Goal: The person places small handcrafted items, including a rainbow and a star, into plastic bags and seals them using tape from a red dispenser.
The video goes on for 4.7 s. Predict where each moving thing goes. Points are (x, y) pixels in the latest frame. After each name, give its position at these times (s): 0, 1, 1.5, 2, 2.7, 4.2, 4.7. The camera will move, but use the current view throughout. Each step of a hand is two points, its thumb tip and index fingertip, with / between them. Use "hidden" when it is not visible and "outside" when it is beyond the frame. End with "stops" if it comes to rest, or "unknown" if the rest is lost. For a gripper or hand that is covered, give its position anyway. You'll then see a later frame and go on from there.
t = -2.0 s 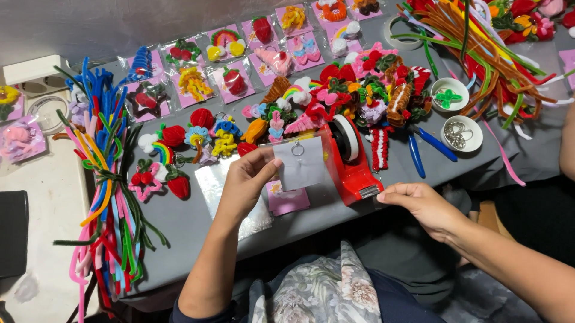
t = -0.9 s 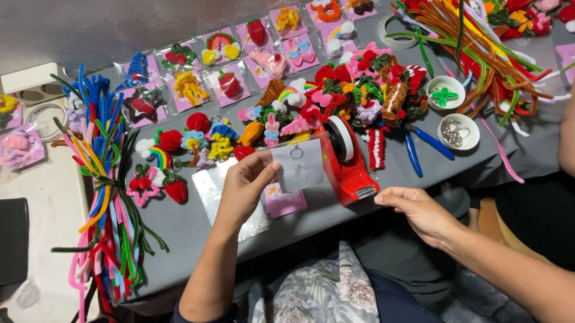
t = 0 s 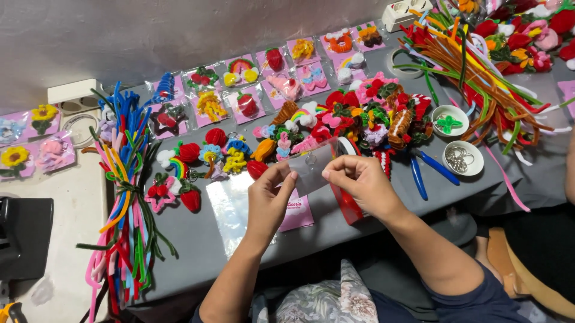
bagged yellow star keychain with cherries: (313, 169) (306, 165) (294, 140) (288, 143) (286, 147) (408, 25) (385, 51)
left hand: (294, 175)/(296, 164) (290, 171)/(292, 158) (288, 162)/(279, 139) (271, 148)/(272, 134) (269, 155)/(274, 150) (227, 136)/(233, 126) (220, 135)/(227, 128)
right hand: (325, 174)/(322, 176) (315, 168)/(327, 150) (288, 180)/(293, 165) (306, 139)/(293, 116) (304, 145)/(294, 118) (427, 30)/(418, 5) (403, 51)/(390, 34)

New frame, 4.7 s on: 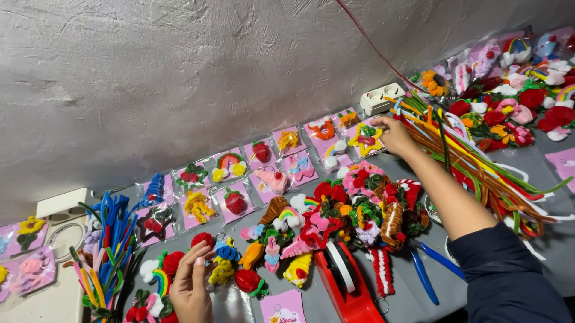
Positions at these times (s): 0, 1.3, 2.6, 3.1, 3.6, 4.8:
left hand: (200, 258)/(209, 247) (199, 259)/(209, 248) (146, 280)/(158, 268) (147, 281)/(160, 268) (151, 278)/(162, 266) outside
right hand: (384, 138)/(369, 123) (305, 177)/(296, 154) (245, 216)/(231, 195) (236, 199)/(233, 175) (273, 190)/(263, 173) outside/(297, 310)

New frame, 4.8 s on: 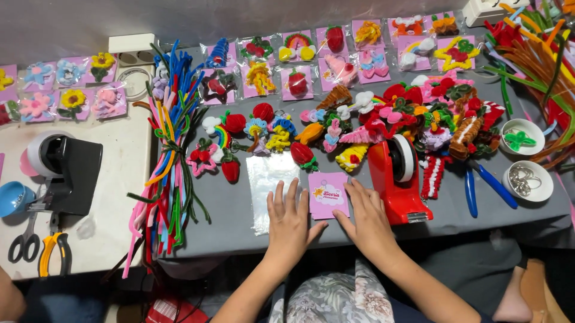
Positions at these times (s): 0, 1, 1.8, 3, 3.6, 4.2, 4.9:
pink logo backing card: (328, 195) (328, 195) (328, 195) (330, 192) (366, 152) (349, 156) (345, 156)
empty clear plastic bag: (271, 187) (271, 187) (271, 187) (275, 192) (290, 217) (309, 228) (310, 229)
left hand: (326, 222)/(306, 192) (261, 186)/(253, 178) (251, 187)/(255, 189) (248, 191)/(249, 191) (291, 198)/(300, 198) (310, 207)/(322, 212) (310, 206)/(318, 210)
right hand: (336, 212)/(345, 186) (335, 195)/(350, 182) (331, 200)/(344, 170) (341, 188)/(343, 170) (404, 163)/(403, 153) (382, 155)/(385, 147) (384, 156)/(386, 147)

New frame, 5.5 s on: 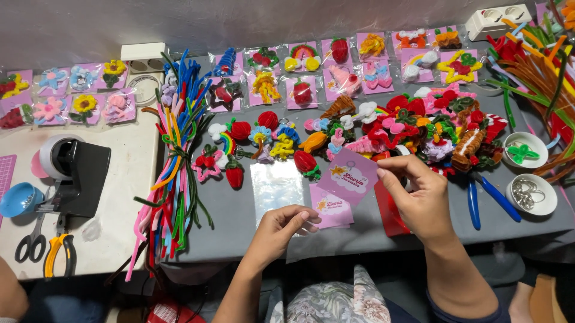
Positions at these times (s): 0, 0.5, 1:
pink logo backing card: (349, 178) (330, 212) (328, 203)
empty clear plastic bag: (314, 239) (320, 237) (323, 231)
right hand: (382, 172)/(380, 164) (343, 210)/(335, 194) (348, 198)/(336, 182)

